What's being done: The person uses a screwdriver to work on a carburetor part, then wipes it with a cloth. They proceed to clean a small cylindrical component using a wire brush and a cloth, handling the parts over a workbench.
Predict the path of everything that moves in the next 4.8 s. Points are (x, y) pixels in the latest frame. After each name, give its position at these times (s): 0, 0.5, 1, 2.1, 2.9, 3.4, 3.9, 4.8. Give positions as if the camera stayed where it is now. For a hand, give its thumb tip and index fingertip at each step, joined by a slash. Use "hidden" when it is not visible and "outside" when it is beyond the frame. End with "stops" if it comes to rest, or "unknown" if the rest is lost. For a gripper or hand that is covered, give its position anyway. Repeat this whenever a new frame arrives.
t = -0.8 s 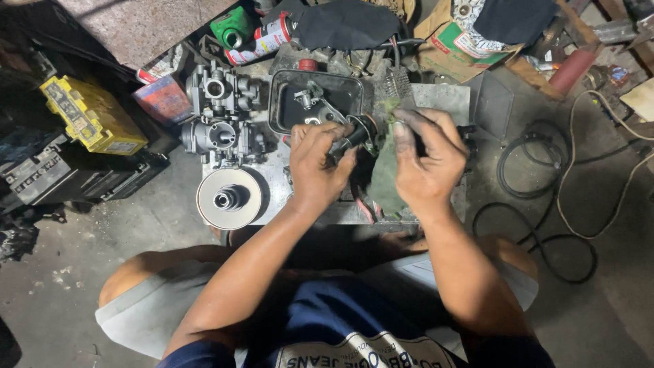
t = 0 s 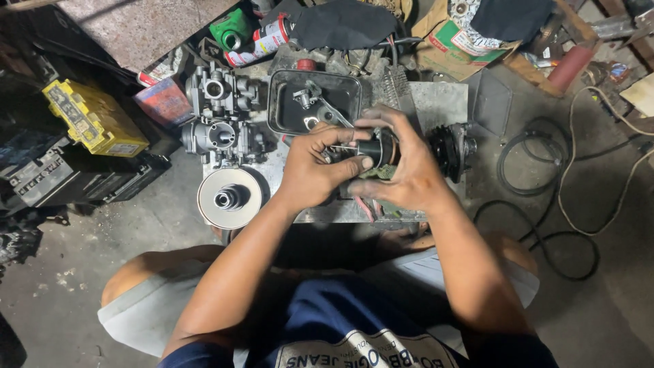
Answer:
black cylindrical carburetor slide with diaphragm and needle: (373, 149) (367, 148) (365, 147) (364, 147) (366, 139) (361, 134) (359, 130) (366, 142)
green cloth: (386, 184) (386, 184) (386, 184) (386, 184) (386, 184) (386, 184) (386, 184) (394, 172)
left hand: (365, 167)/(362, 141) (363, 160)/(357, 133) (361, 158)/(356, 134) (350, 152)/(346, 137) (347, 146)/(340, 135) (342, 140)/(334, 138) (338, 131)/(326, 156) (355, 152)/(347, 135)
right hand: (348, 194)/(364, 118) (358, 171)/(374, 125) (349, 179)/(369, 111) (367, 163)/(378, 131) (339, 177)/(372, 101) (361, 154)/(370, 112) (371, 143)/(372, 137) (422, 117)/(419, 108)

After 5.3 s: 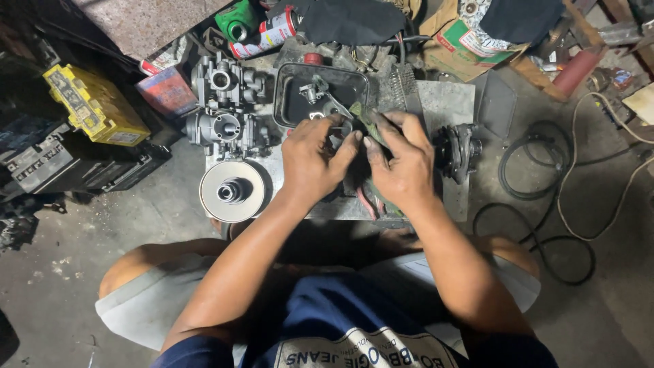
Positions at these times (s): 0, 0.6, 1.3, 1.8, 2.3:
black cylindrical carburetor slide with diaphragm and needle: (348, 136) (352, 111) (376, 155) (375, 153) (372, 144)
green cloth: (376, 143) (401, 173) (391, 175) (392, 176) (414, 160)
left hand: (359, 134)/(343, 121) (341, 122)/(327, 111) (359, 150)/(359, 131) (363, 154)/(365, 132) (351, 151)/(356, 131)
right hand: (368, 138)/(369, 116) (346, 171)/(345, 159) (406, 142)/(393, 139) (402, 138)/(399, 131) (444, 120)/(436, 112)

